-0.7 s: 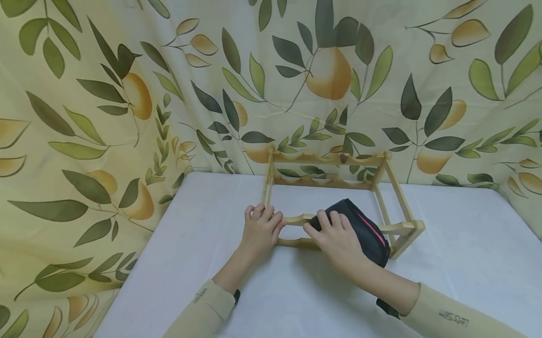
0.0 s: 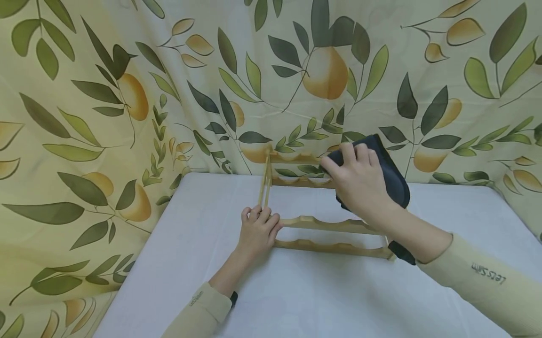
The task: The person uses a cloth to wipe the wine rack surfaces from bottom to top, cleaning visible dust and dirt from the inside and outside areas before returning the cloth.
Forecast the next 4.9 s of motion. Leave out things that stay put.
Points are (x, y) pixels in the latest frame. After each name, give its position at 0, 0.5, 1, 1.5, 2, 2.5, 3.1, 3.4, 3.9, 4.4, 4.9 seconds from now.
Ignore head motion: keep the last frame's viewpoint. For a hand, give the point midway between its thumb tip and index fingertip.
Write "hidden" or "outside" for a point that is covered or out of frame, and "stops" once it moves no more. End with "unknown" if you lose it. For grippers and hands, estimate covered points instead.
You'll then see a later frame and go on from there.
black cloth pouch with pink stripe: (373, 176) (363, 158) (364, 166) (368, 169) (369, 170) (369, 170) (370, 161) (371, 165) (371, 168) (367, 172) (365, 174)
right hand: (339, 167) (340, 148) (340, 161) (344, 163) (344, 163) (346, 164) (350, 154) (347, 162) (347, 166) (342, 173) (340, 183)

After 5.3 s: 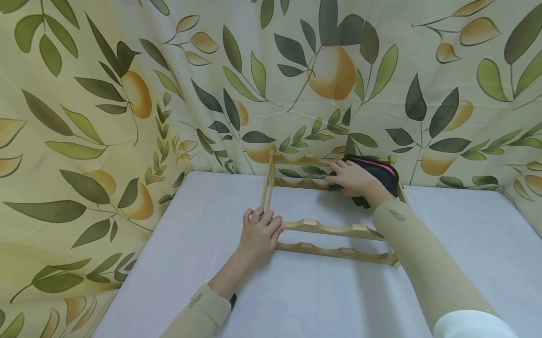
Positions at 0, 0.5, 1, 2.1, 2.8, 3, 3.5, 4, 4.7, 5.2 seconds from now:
black cloth pouch with pink stripe: (368, 179) (360, 179) (358, 176) (345, 149) (386, 147) (402, 155) (431, 172) (465, 186) (479, 228) (482, 258)
right hand: (343, 186) (336, 186) (335, 183) (324, 162) (361, 165) (375, 173) (400, 184) (429, 192) (444, 223) (445, 248)

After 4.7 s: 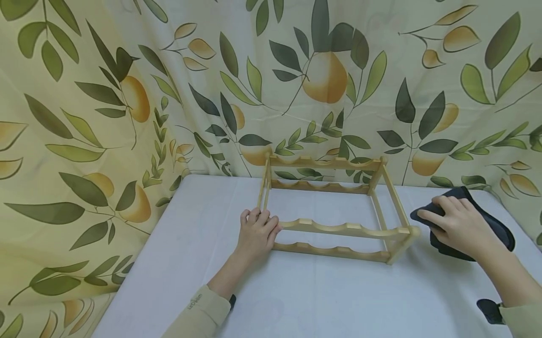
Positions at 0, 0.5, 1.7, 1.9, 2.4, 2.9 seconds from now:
black cloth pouch with pink stripe: (465, 223) (470, 253) (465, 260) stops
right hand: (433, 220) (435, 244) (425, 240) stops

